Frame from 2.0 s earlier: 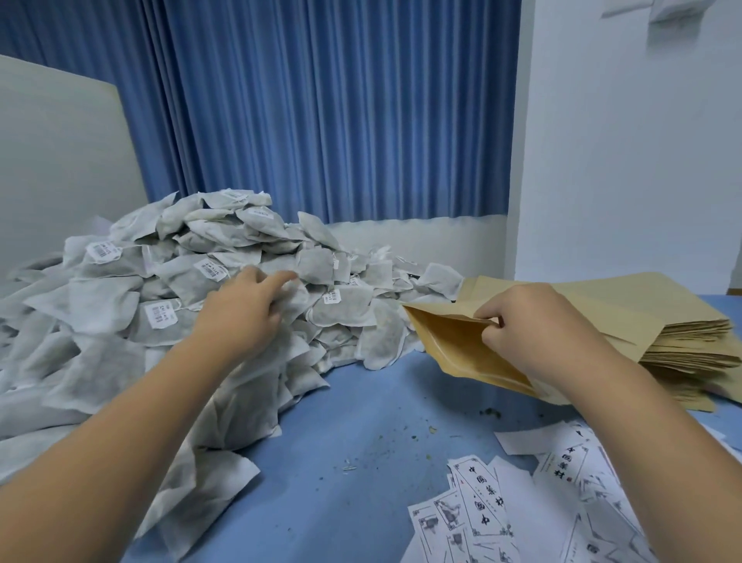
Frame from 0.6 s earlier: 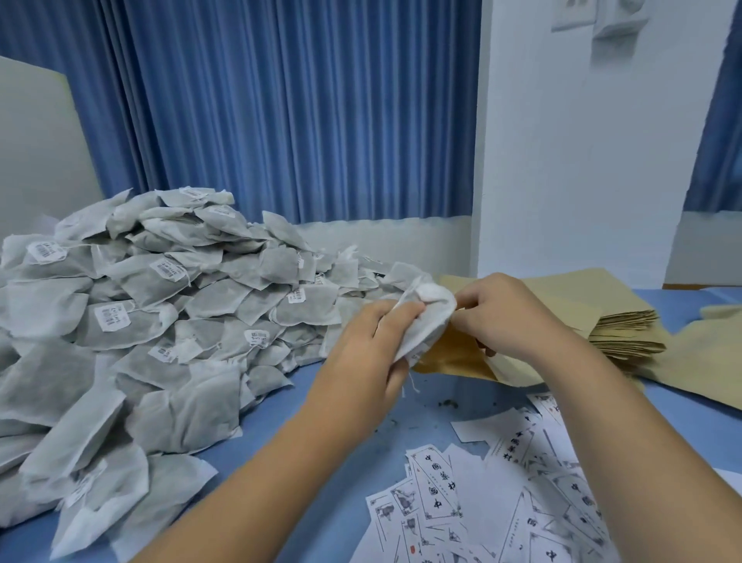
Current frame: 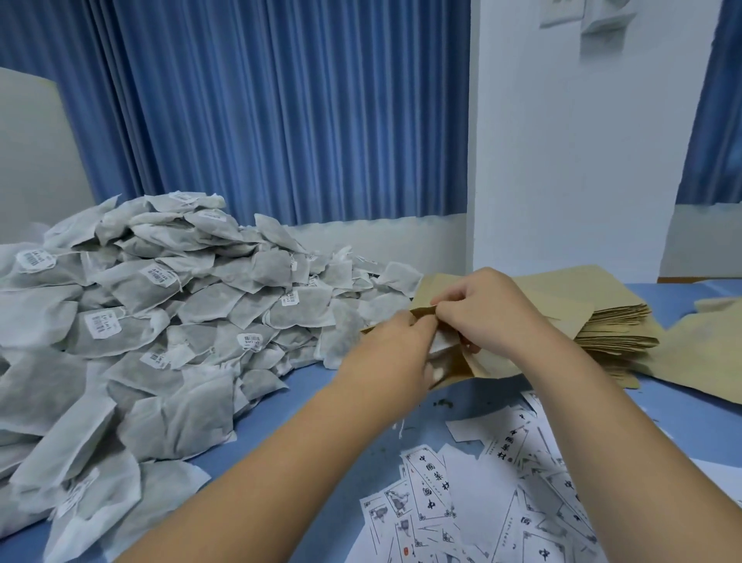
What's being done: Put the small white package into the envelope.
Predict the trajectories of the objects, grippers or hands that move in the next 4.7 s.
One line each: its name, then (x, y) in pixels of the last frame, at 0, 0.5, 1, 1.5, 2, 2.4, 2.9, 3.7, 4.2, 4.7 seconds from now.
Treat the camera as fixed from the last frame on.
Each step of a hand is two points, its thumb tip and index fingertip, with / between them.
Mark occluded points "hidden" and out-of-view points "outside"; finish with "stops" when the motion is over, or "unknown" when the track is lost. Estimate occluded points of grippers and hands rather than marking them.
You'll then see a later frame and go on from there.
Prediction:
kraft paper envelope: (504, 331) (499, 329) (499, 329) (504, 325) (505, 326) (501, 327) (500, 329) (512, 320) (486, 318) (488, 316)
small white sachet: (341, 333) (341, 333) (341, 333) (341, 333) (341, 333) (347, 330) (355, 328) (457, 340) hidden hidden
left hand: (431, 355)/(436, 321) (403, 364)/(418, 310) (420, 346)/(436, 328) (334, 323)/(347, 307) (291, 316)/(295, 304) (344, 326)/(337, 316) (351, 345)/(337, 325) (434, 356)/(446, 337) (456, 340)/(453, 329) (485, 338)/(482, 335)
right hand: (450, 310)/(436, 321) (454, 303)/(436, 315) (448, 302)/(429, 315) (462, 303)/(443, 311) (465, 309)/(444, 314) (462, 313)/(443, 319) (465, 312)/(446, 318) (472, 300)/(460, 311) (454, 296)/(458, 319) (457, 277)/(448, 288)

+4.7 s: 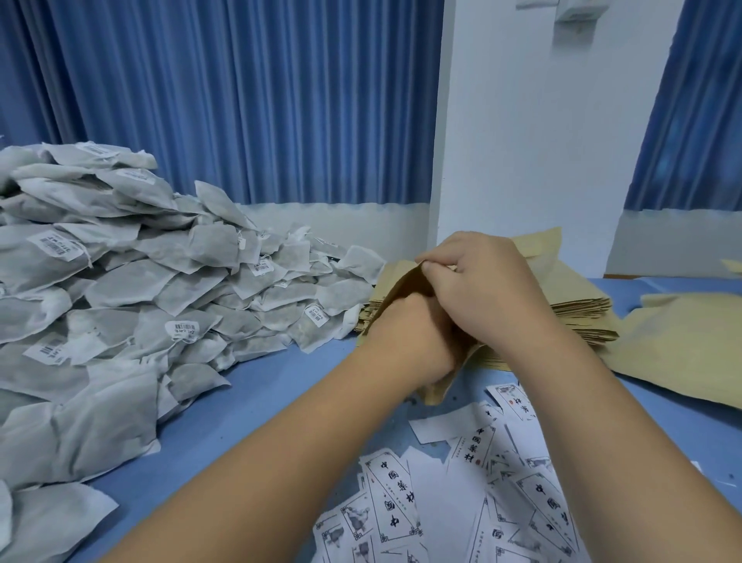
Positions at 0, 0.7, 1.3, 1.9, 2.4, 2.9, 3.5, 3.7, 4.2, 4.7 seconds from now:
kraft paper envelope: (464, 308) (458, 297) (459, 309) (466, 310) (468, 308) (474, 301) (474, 305) (480, 306) (490, 312) (490, 313)
small white sachet: hidden hidden (454, 314) (459, 319) (471, 323) hidden hidden hidden hidden hidden
small white sachet: (315, 326) (315, 326) (321, 323) (333, 339) (414, 318) (441, 320) (466, 321) (474, 322) stops
left hand: (458, 332)/(454, 327) (465, 314)/(458, 327) (324, 341)/(305, 329) (331, 353)/(311, 354) (411, 343)/(384, 340) (448, 313)/(434, 314) (443, 318)/(446, 327) (461, 366)/(468, 365) (441, 417)/(426, 418) (449, 434)/(430, 421)
right hand: (433, 262)/(421, 275) (457, 243)/(446, 253) (450, 264)/(428, 261) (449, 273)/(426, 274) (456, 266)/(432, 265) (455, 266)/(432, 262) (464, 265)/(441, 263) (481, 271)/(453, 263) (490, 269)/(461, 263) (488, 268)/(462, 264)

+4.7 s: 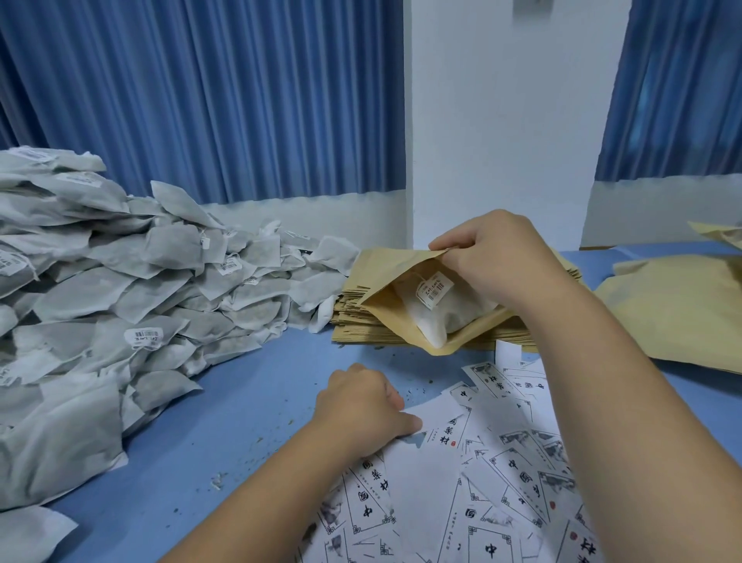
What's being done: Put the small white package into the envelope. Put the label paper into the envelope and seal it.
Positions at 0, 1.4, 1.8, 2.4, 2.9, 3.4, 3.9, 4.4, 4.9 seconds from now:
kraft paper envelope: (454, 293) (429, 288) (413, 281) (474, 272) (451, 280) (463, 302) (446, 303) (424, 289) (435, 303)
small white sachet: (443, 302) (427, 308) (418, 307) (430, 296) (441, 286) (453, 303) hidden hidden hidden
white paper label: (431, 413) (389, 330) (394, 300) (442, 302) (403, 291) (428, 325) (469, 350) (462, 354) (454, 359)
left hand: (424, 417)/(404, 406) (380, 312)/(392, 319) (377, 291)/(373, 323) (424, 295)/(429, 316) (384, 279)/(390, 303) (424, 293)/(420, 302) (435, 374)/(442, 366) (446, 334)/(453, 349) (473, 346)/(500, 323)
right hand: (450, 247)/(424, 245) (427, 257)/(403, 254) (428, 263)/(412, 265) (472, 338)/(481, 342) (528, 302)/(531, 255) (529, 311)/(538, 345) (528, 316)/(531, 351) (518, 321)/(509, 339) (524, 333)/(504, 319)

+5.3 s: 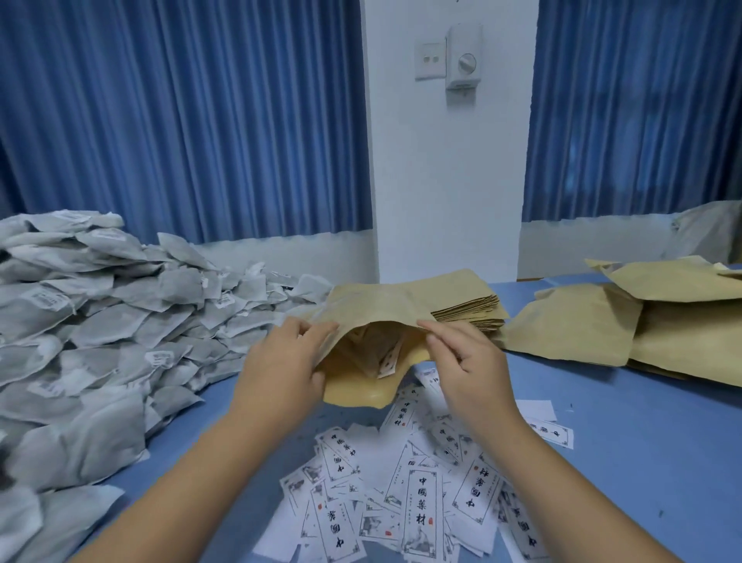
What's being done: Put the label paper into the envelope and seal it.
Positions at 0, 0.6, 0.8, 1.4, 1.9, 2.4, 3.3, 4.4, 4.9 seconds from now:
kraft paper envelope: (369, 329) (314, 435) (309, 439) (313, 420) (311, 435) (314, 434) (323, 435) (334, 422) (327, 431)
left hand: (317, 362)/(336, 305) (262, 499)/(312, 453) (307, 536)/(332, 477) (224, 503)/(230, 500) (206, 521)/(218, 513) (241, 531)/(237, 518) (355, 501)/(337, 489) (263, 474)/(266, 478) (243, 471)/(265, 448)
right hand: (431, 336)/(416, 319) (393, 509)/(352, 473) (386, 504)/(342, 488) (395, 464)/(384, 470) (418, 469)/(399, 465) (408, 479)/(395, 484) (381, 483)/(386, 494) (415, 463)/(401, 455) (421, 476)/(368, 447)

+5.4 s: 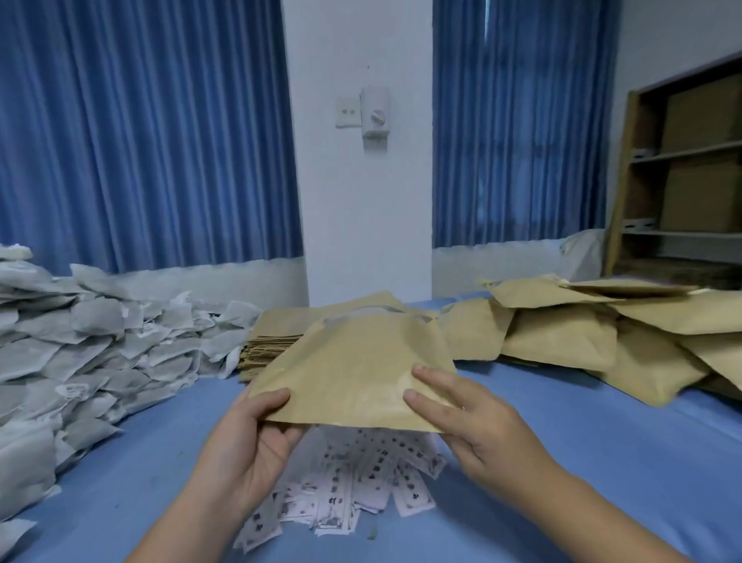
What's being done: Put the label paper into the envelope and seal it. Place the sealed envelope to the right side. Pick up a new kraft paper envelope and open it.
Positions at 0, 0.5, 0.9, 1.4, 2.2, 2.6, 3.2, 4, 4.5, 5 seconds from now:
kraft paper envelope: (359, 369) (583, 280) (615, 275) (486, 289) (486, 289) (486, 289) (486, 289) (486, 289) (486, 289) hidden
kraft paper envelope: (296, 320) (296, 320) (296, 320) (296, 320) (296, 320) (307, 315) (295, 340) (262, 324) (270, 330) (275, 324)
left hand: (292, 396)/(296, 367) (517, 282)/(516, 266) (582, 287)/(568, 271) (481, 314)/(482, 306) (263, 395)/(273, 384) (257, 394)/(266, 382) (338, 361)/(342, 360) (261, 348)/(279, 349) (274, 355)/(282, 352) (275, 355)/(284, 348)
right hand: (445, 419)/(409, 393) (674, 336)/(638, 305) (651, 291)/(644, 286) (545, 310)/(531, 308) (352, 350)/(353, 307) (371, 326)/(361, 333) (286, 305)/(282, 315) (258, 369)/(249, 357) (274, 356)/(269, 359) (270, 343)/(275, 349)

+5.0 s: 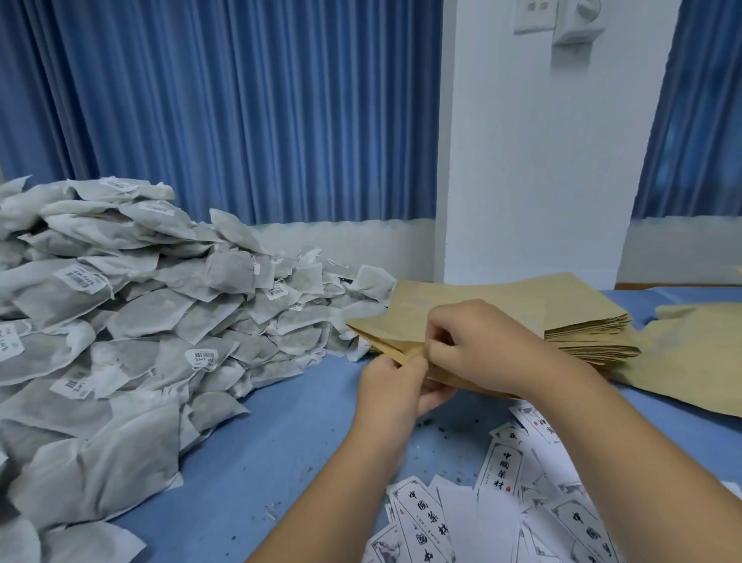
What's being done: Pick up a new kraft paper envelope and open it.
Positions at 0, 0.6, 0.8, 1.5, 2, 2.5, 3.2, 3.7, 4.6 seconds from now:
kraft paper envelope: (458, 325) (453, 305) (438, 323) (424, 318) (428, 307) (446, 321) (439, 333) (441, 339) (427, 327)
left hand: (430, 360)/(442, 349) (423, 363)/(438, 349) (397, 371)/(413, 354) (391, 374)/(391, 365) (349, 356)/(353, 333) (381, 336)/(388, 340) (331, 319)/(341, 322) (327, 315)/(342, 315) (363, 342)/(373, 348)
right hand: (428, 342)/(433, 352) (419, 347)/(423, 354) (398, 360)/(387, 346) (445, 308)/(437, 318) (412, 309)/(403, 313) (421, 314)/(414, 318) (548, 286)/(551, 307) (544, 311)/(551, 330) (409, 333)/(404, 335)

